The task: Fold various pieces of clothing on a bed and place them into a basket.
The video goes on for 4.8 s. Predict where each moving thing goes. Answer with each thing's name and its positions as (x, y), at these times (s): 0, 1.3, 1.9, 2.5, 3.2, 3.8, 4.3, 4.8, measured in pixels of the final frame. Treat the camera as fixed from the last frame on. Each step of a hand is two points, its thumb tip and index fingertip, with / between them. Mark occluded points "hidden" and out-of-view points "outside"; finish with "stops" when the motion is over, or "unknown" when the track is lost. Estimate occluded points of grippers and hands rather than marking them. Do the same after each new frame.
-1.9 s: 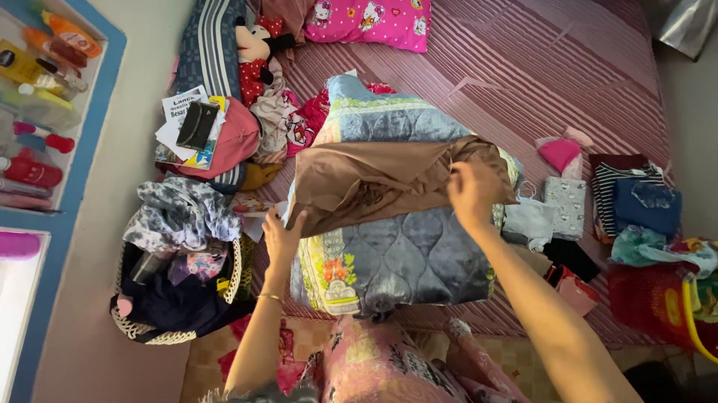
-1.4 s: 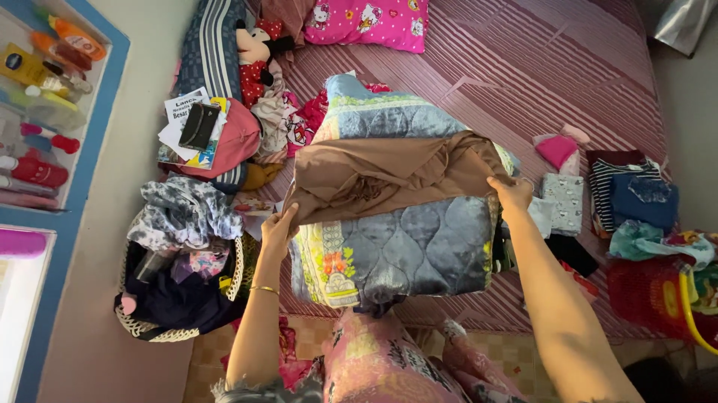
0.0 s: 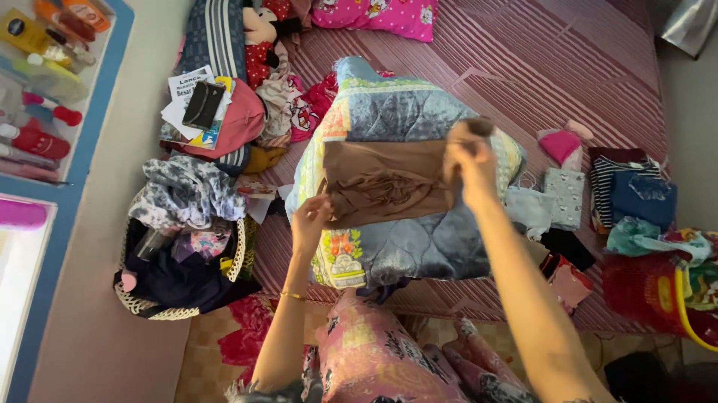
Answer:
brown garment: (395, 179) (379, 177) (394, 165) (401, 164) (399, 176) (412, 182) stops
left hand: (326, 202)/(323, 197) (342, 198)/(336, 198) (412, 190)/(411, 164) (387, 184)/(394, 162) (387, 131)/(388, 126) (388, 158)/(378, 155) (371, 185)/(366, 180) (369, 175)/(361, 173)
right hand: (454, 146)/(456, 138) (421, 184)/(425, 181) (423, 190)/(419, 183) (422, 182)/(432, 178) (420, 206)/(429, 201) (436, 181)/(439, 180) (439, 178)/(453, 177) (445, 165)/(453, 165)

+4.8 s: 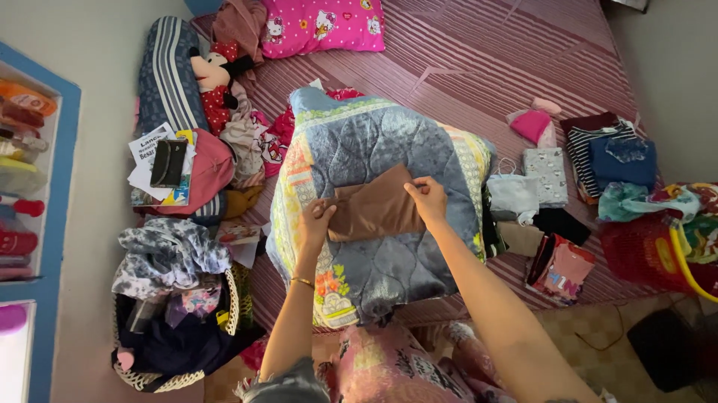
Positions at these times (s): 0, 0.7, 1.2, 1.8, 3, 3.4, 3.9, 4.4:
brown garment: (375, 207) (372, 208) (373, 206) (371, 205) (567, 285) (637, 355) (672, 344) (596, 309)
left hand: (333, 208)/(325, 206) (322, 203)/(312, 193) (324, 225)/(321, 218) (348, 209)/(318, 191) (529, 284)/(515, 268) (613, 304)/(601, 332) (655, 348)/(650, 325) (585, 312)/(583, 288)
right hand: (406, 184)/(415, 182) (394, 206)/(393, 186) (364, 230)/(366, 198) (396, 204)/(424, 181) (605, 301)/(633, 293) (683, 355)/(692, 324) (709, 322)/(706, 291) (601, 319)/(613, 300)

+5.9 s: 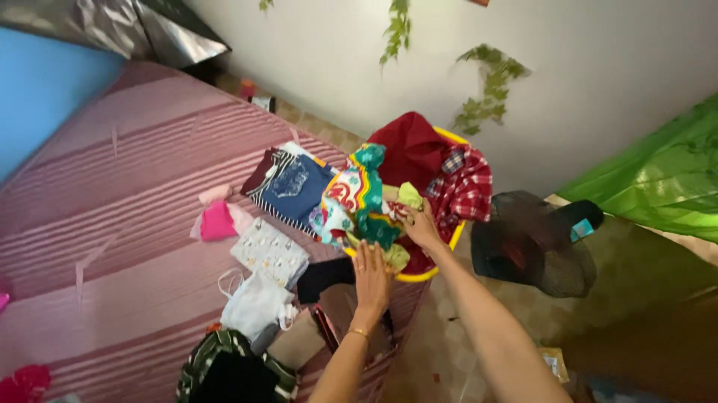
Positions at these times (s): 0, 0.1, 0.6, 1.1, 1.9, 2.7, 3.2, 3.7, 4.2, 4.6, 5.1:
yellow T-shirt: (402, 207) (399, 203) (410, 217) (433, 156) outside outside outside outside outside outside hidden
left hand: (393, 266)/(375, 242) (393, 268)/(374, 243) (394, 264)/(375, 227) (434, 198)/(398, 152) outside outside outside outside outside unknown
right hand: (403, 219)/(403, 205) (405, 217)/(403, 202) (424, 210)/(428, 203) outside (91, 259)/(92, 233) outside outside outside outside outside outside

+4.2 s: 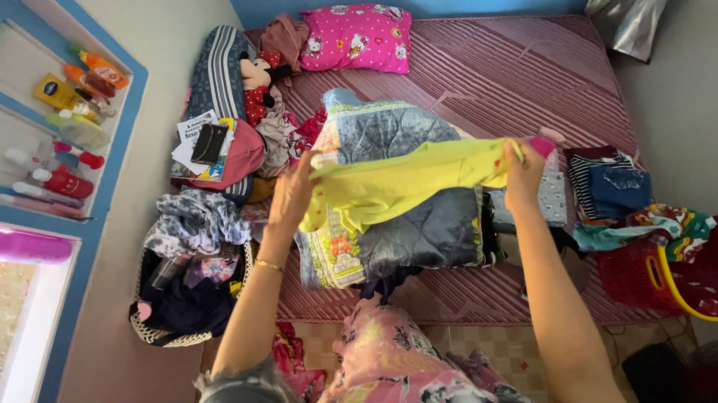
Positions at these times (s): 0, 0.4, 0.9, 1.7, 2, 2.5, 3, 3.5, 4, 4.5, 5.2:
yellow T-shirt: (398, 185) (392, 137) (420, 126) (397, 178) (400, 175) (407, 177) (408, 180) (406, 181) (413, 177) (420, 168) (390, 93)
left hand: (313, 176)/(317, 153) (292, 104)/(302, 95) (285, 75)/(286, 63) (362, 228)/(353, 218) (351, 222)/(345, 217) (345, 234)/(343, 229) (344, 234)/(343, 225) (353, 232)/(349, 222) (382, 221)/(386, 213) (338, 167)/(344, 165) (274, 25)/(272, 21)
right hand: (504, 144)/(499, 144) (540, 85)/(532, 80) (606, 54)/(606, 59) (442, 245)/(447, 219) (474, 215)/(474, 207) (504, 210)/(498, 202) (503, 214)/(499, 202) (484, 222)/(498, 201) (408, 234)/(400, 217) (474, 214)/(458, 198) (504, 34)/(504, 26)

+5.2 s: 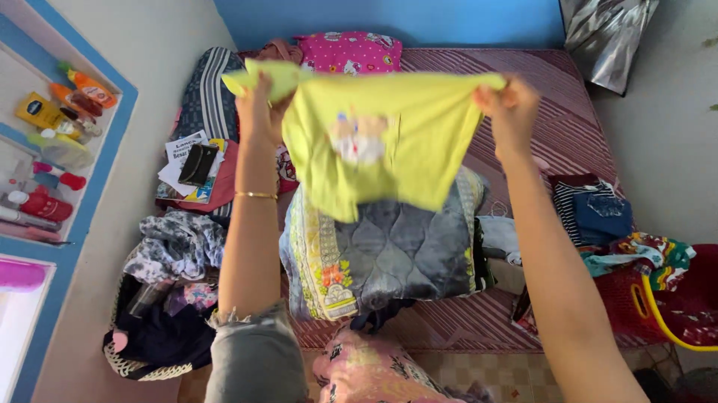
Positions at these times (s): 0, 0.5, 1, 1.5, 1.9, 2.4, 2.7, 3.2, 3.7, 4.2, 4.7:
yellow T-shirt: (376, 137) (369, 186) (377, 210) (374, 197) (371, 195) (370, 195) (367, 182) (380, 106) (387, 212) stops
left hand: (264, 72)/(263, 68) (305, 247)/(303, 234) (325, 305)/(316, 313) (299, 218)/(305, 215) (303, 236)/(287, 234) (286, 240)/(288, 246) (276, 216)/(279, 213) (255, 109)/(257, 103) (296, 258)/(296, 249) (296, 261)/(295, 252) (363, 261)/(357, 237)
right hand: (481, 90)/(481, 83) (476, 213)/(476, 200) (470, 252)/(468, 245) (455, 212)/(454, 211) (439, 215)/(449, 200) (445, 214)/(451, 217) (456, 195)/(459, 188) (496, 102)/(499, 94) (470, 242)/(468, 236) (467, 251)/(465, 244) (413, 253)/(413, 244)

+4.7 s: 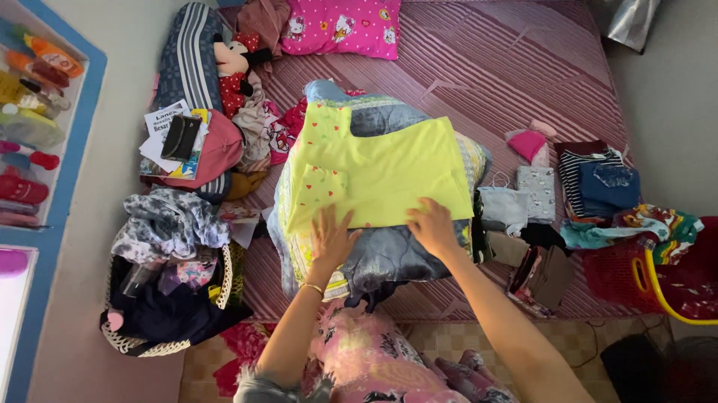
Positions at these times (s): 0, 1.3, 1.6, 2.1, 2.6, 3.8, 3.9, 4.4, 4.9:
yellow T-shirt: (381, 179) (375, 173) (375, 173) (375, 173) (383, 186) (373, 208) stops
left hand: (357, 231)/(350, 206) (366, 211)/(364, 212) (291, 265)/(287, 269) (315, 182)/(302, 154) (319, 132)/(312, 127) (297, 208)/(291, 200) (296, 212)/(293, 205) (323, 199)/(309, 171) (331, 218)/(299, 190)
right hand: (409, 222)/(409, 213) (371, 209)/(363, 207) (413, 194)/(409, 190) (418, 163)/(417, 148) (430, 144)/(422, 124) (451, 192)/(446, 186) (455, 200)/(445, 192) (391, 215)/(394, 185) (414, 218)/(430, 190)

